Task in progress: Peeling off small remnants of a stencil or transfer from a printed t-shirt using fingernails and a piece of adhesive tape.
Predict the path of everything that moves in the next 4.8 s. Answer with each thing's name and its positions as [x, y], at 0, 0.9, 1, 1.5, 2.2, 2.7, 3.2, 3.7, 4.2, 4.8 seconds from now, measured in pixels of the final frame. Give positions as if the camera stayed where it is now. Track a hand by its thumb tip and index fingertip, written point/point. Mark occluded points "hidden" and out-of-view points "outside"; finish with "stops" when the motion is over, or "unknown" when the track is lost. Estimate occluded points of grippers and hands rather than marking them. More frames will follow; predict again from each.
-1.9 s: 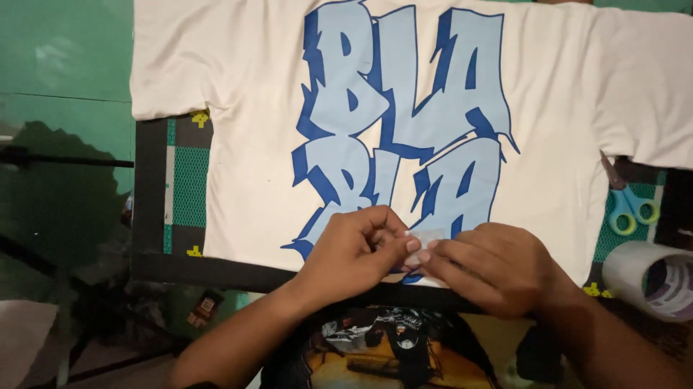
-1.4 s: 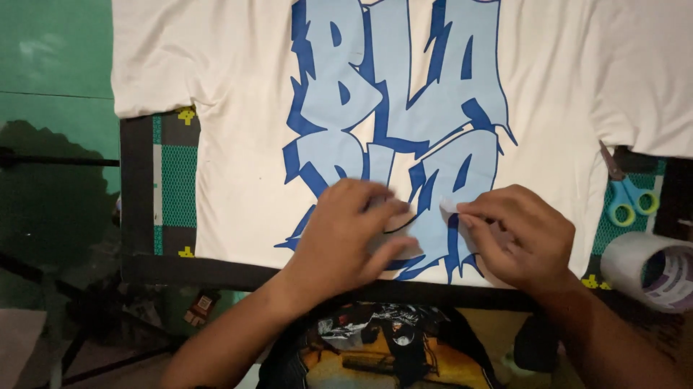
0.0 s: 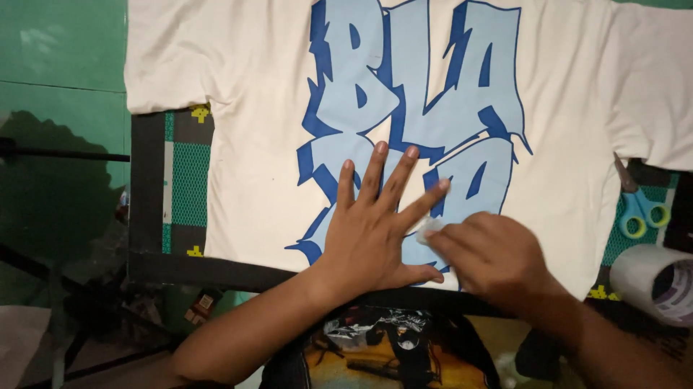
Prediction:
small piece of clear adhesive tape: [428, 229] [431, 229] [432, 228] [435, 233] [448, 223] [427, 237] [428, 239] [455, 217] [427, 235] [450, 224]
right hand: [444, 251]/[432, 234] [433, 257]/[425, 234] [424, 258]/[427, 235] [456, 242]/[436, 236] [470, 230]/[460, 222] [430, 263]/[424, 235] [434, 263]/[431, 240] [475, 217]/[468, 206] [433, 261]/[426, 241] [474, 227]/[466, 214]

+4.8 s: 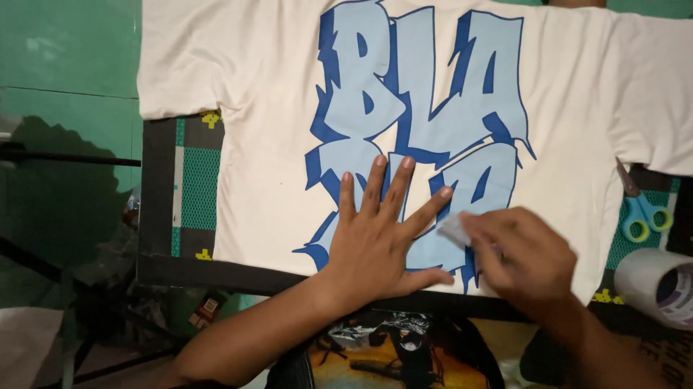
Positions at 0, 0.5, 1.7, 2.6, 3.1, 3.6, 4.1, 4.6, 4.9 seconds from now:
small piece of clear adhesive tape: [454, 228] [444, 241] [436, 226] [433, 235] [443, 239] [448, 233] [433, 242] stops
left hand: [453, 277]/[445, 187] [443, 257]/[429, 224] [405, 222]/[402, 172] [422, 241]/[419, 230] [429, 242]/[427, 227] [444, 250]/[429, 226] [448, 273]/[450, 196] [449, 275]/[456, 201] [447, 283]/[455, 198]
right hand: [478, 230]/[469, 218] [457, 248]/[450, 224] [455, 231]/[451, 222] [455, 238]/[441, 228] [459, 239]/[442, 220] [470, 242]/[464, 230] [447, 264]/[436, 243] [441, 264]/[434, 249] [433, 262]/[433, 247]

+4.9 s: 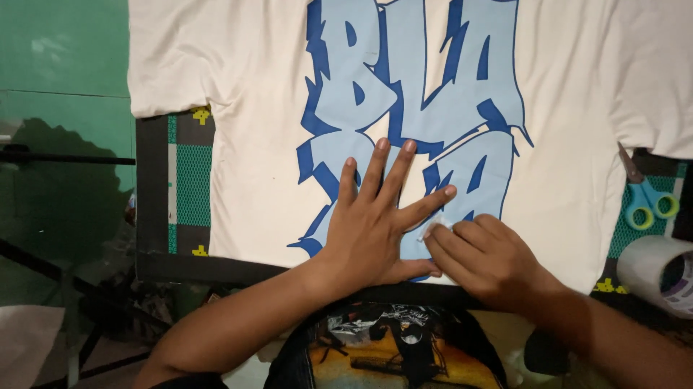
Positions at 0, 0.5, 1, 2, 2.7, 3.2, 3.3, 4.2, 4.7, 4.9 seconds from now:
small piece of clear adhesive tape: [431, 229] [449, 225] [435, 232] [427, 232] [426, 224] [450, 215] [425, 227] [433, 233] [480, 202] [432, 234]
left hand: [444, 271]/[452, 185] [441, 275]/[449, 185] [443, 258]/[448, 185] [446, 272]/[447, 182] [433, 257]/[428, 178] [434, 266]/[427, 180] [433, 263]/[426, 179] [430, 262]/[432, 178] [445, 273]/[450, 182] [446, 268]/[449, 181]
right hand: [430, 250]/[430, 235] [470, 227]/[452, 224] [433, 250]/[432, 234] [427, 255]/[420, 239] [423, 246]/[417, 228] [483, 221]/[451, 218] [432, 245]/[420, 227] [443, 252]/[431, 235] [492, 202]/[487, 199] [446, 249]/[434, 234]

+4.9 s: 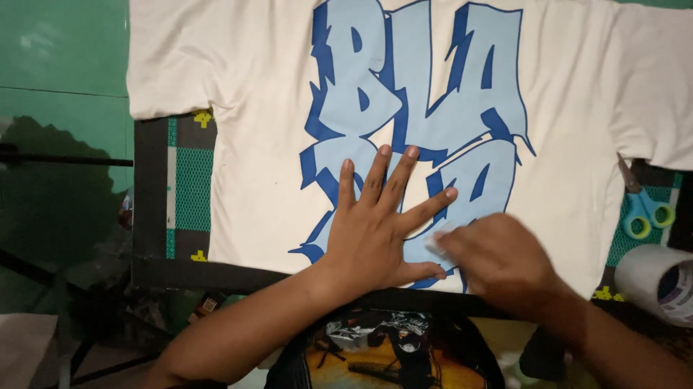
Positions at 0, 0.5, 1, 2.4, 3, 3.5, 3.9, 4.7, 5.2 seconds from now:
small piece of clear adhesive tape: [435, 240] [443, 231] [519, 200] [511, 203] [458, 236] [430, 233] [431, 235] [428, 239] [441, 227]
left hand: [449, 274]/[452, 188] [448, 282]/[452, 185] [444, 267]/[452, 196] [410, 270]/[413, 231] [422, 268]/[431, 233] [426, 253]/[421, 198] [440, 254]/[440, 187] [445, 268]/[445, 192] [441, 275]/[444, 195]
right hand: [449, 256]/[437, 240] [474, 237]/[446, 234] [533, 213]/[527, 195] [514, 213]/[518, 203] [460, 230]/[464, 237] [441, 264]/[429, 232] [429, 256]/[427, 242] [429, 257]/[430, 238] [463, 235]/[447, 224]

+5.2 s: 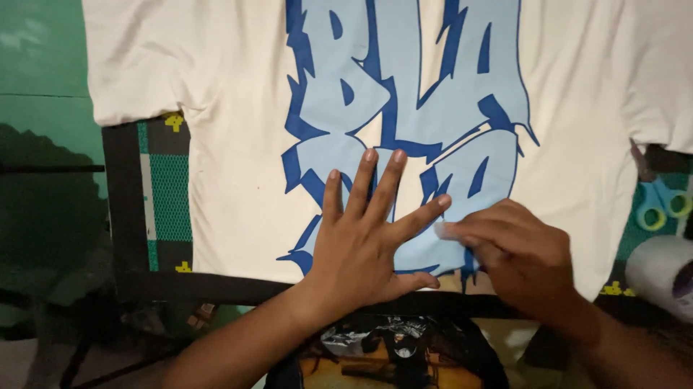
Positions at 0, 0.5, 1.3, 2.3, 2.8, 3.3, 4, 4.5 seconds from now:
small piece of clear adhesive tape: [444, 230] [430, 242] [494, 197] [555, 185] stops
left hand: [444, 280]/[446, 196] [443, 275]/[440, 188] [432, 279]/[437, 205] [409, 274]/[411, 249] [463, 238]/[453, 167] [495, 236]/[484, 189] [508, 236]/[507, 183] [508, 240]/[497, 201]
right hand: [467, 237]/[449, 227] [429, 274]/[426, 244] [504, 220]/[503, 196] [494, 237]/[544, 193] [511, 235]/[556, 187] [514, 233]/[570, 180] [515, 231]/[560, 186] [523, 231]/[564, 186]

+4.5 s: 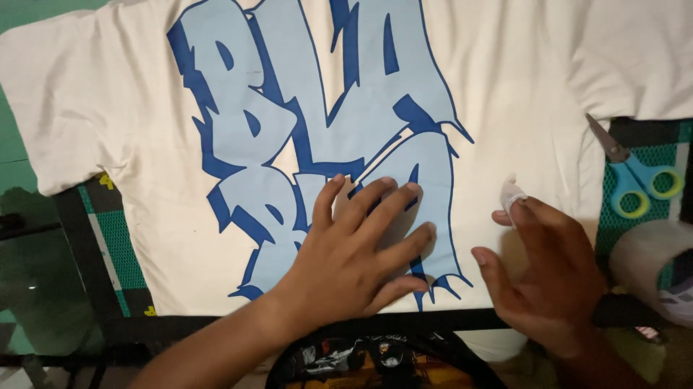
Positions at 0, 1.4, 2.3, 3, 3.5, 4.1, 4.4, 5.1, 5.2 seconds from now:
small piece of clear adhesive tape: [512, 196] [464, 222] [497, 192] [458, 219] [458, 221] [506, 246] [464, 231] [508, 222] [530, 203]
left hand: [432, 282]/[431, 229] [464, 262]/[465, 155] [465, 265]/[457, 157] [465, 268]/[461, 158] [463, 265]/[462, 155] [465, 270]/[463, 156] stops
right hand: [482, 247]/[513, 198] [476, 223]/[466, 225] [511, 205]/[510, 196] [483, 213]/[459, 219] [467, 239]/[455, 218] [524, 261]/[514, 254] [481, 247]/[465, 231] [523, 227]/[520, 225] [546, 227]/[543, 213]

